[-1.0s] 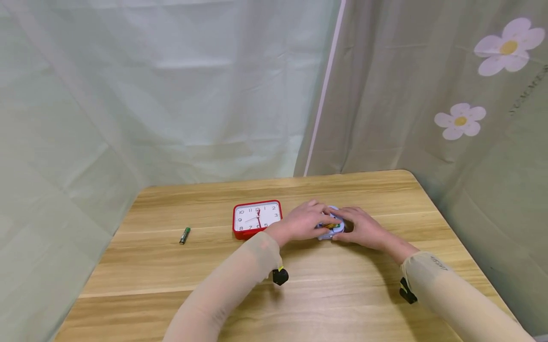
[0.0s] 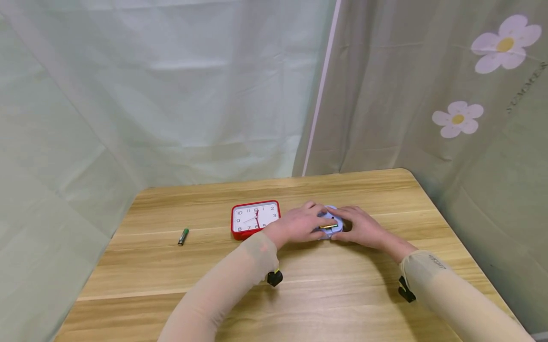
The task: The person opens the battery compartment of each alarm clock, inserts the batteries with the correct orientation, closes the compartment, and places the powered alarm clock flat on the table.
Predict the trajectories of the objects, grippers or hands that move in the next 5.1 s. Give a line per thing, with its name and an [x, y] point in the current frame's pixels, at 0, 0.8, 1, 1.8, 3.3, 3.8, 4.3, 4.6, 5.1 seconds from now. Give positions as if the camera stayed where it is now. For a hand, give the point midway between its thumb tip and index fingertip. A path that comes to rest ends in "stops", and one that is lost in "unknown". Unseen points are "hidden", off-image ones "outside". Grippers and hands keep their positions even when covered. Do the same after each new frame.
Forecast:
left hand: [323, 230] [320, 227] [314, 222] stops

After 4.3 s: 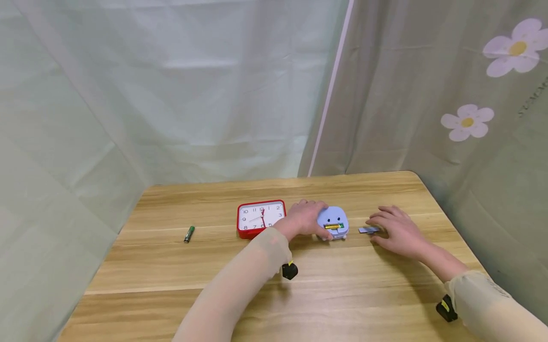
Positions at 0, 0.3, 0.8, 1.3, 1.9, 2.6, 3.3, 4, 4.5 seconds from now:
light blue battery cover: [369, 230] [368, 230] [366, 229] [365, 229] [361, 228] [343, 227] [333, 228] stops
right hand: [360, 232] [365, 234] [362, 234] [362, 234] [360, 229] [343, 228] [330, 228] stops

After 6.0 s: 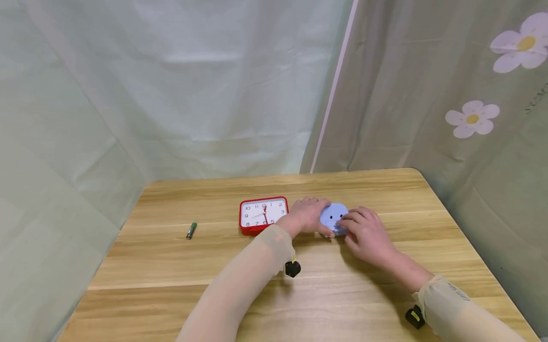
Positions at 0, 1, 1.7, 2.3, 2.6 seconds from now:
right hand: [334, 229] [331, 217] stops

